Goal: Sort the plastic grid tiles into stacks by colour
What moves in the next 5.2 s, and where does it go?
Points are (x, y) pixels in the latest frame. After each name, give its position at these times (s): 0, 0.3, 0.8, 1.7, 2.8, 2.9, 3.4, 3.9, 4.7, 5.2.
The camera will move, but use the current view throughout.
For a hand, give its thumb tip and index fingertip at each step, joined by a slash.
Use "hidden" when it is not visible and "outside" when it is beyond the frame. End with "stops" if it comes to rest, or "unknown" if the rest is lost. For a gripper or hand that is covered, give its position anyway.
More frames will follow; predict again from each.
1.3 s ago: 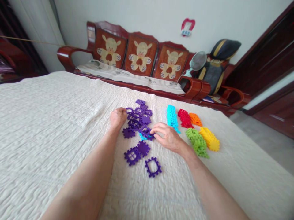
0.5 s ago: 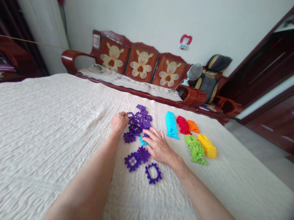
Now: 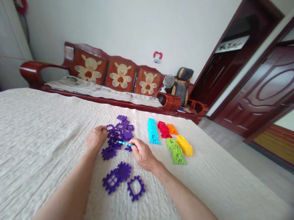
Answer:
light blue plastic tile: (124, 144) (133, 144) (152, 146) (150, 147) (150, 163) (151, 163) (152, 143) (150, 143) (155, 142) (155, 142)
right hand: (134, 147)/(129, 145) (139, 141)/(134, 143) (158, 147)/(154, 143) (152, 147)/(151, 146) (148, 159)/(149, 157) (150, 157)/(150, 155) (156, 140)/(153, 140) (154, 144)/(150, 142) (150, 151)/(145, 150) (148, 151)/(144, 152)

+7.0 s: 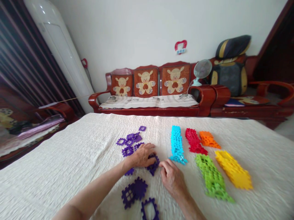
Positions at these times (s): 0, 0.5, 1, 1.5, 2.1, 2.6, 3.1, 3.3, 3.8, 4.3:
purple open frame tile: (150, 211) (150, 211) (150, 211) (150, 211) (141, 176) stops
purple arch frame tile: (153, 160) hidden hidden hidden hidden (143, 152) stops
purple window tile: (142, 128) (143, 128) (142, 135) (142, 135) (142, 135) (142, 135) (143, 135) (143, 138) (144, 140) (144, 140)
left hand: (154, 160)/(157, 156) (141, 130)/(145, 128) (136, 139)/(139, 139) (151, 218)/(157, 197) (137, 151)/(139, 145) (127, 135)/(128, 137) (142, 137)/(143, 134) (137, 139)/(142, 136) (129, 132)/(132, 130) unknown

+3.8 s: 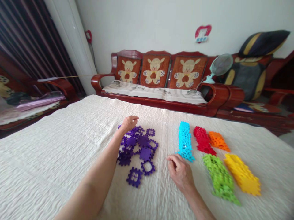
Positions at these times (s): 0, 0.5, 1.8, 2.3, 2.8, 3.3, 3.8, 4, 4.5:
purple window tile: (151, 132) (151, 132) (150, 132) (163, 124) (166, 122) stops
purple window tile: hidden hidden hidden (141, 131) (141, 131) (140, 131) (138, 131) (138, 131) (152, 126)
right hand: (172, 160)/(167, 161) (172, 161)/(167, 161) (154, 135)/(150, 129) (165, 128)/(161, 122) (169, 125)/(165, 122) (144, 130)/(144, 128) (139, 137)/(139, 128) (139, 135)/(139, 128) (156, 125)/(154, 124)

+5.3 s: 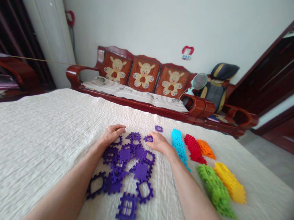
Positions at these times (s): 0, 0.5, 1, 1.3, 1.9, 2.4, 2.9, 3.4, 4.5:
purple window tile: (149, 139) (152, 136) (158, 127) (158, 128) (158, 130) (159, 132) hidden hidden hidden
purple window tile: (135, 136) (135, 136) (135, 136) (135, 136) (135, 136) (136, 134) (159, 131) stops
right hand: (149, 144)/(147, 137) (149, 140)/(152, 134) (157, 132)/(157, 126) (159, 133)/(156, 129) (151, 136)/(145, 127) (139, 137)/(134, 131) (161, 135)/(157, 130) (160, 137)/(155, 130) (159, 135)/(154, 126)

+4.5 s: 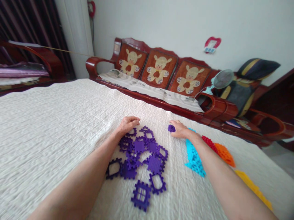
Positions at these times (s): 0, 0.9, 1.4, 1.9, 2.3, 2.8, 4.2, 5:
purple arch frame tile: (149, 135) (158, 129) (161, 135) (174, 127) (174, 128) (174, 128) hidden hidden
purple solid tile: (153, 147) (153, 147) (153, 147) (153, 147) (153, 147) (154, 145) (173, 127) (174, 127)
right hand: (172, 132)/(168, 123) (153, 131)/(158, 128) (163, 140)/(157, 133) (173, 130)/(172, 124) (162, 138)/(159, 131) (153, 148)/(148, 138) (175, 130)/(171, 124) (155, 149)/(148, 140)

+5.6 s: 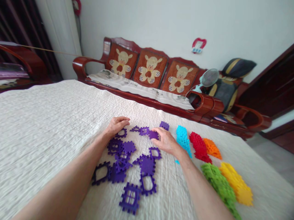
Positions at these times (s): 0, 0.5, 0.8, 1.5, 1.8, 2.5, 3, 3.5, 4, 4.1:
purple solid tile: (153, 135) (157, 141) (165, 125) (165, 125) (165, 125) (165, 125) (165, 125) (165, 125) hidden hidden
purple window tile: (144, 131) (145, 142) (145, 142) (145, 141) (146, 143) (155, 137) (157, 137) (161, 131) (164, 127) (164, 127)
right hand: (155, 138)/(151, 130) (157, 142)/(153, 140) (166, 126)/(164, 120) (146, 146)/(143, 137) (145, 147)/(142, 139) (157, 135)/(153, 135) (158, 142)/(155, 131) (161, 135)/(160, 126) (165, 134)/(165, 124) (165, 133)/(164, 124)

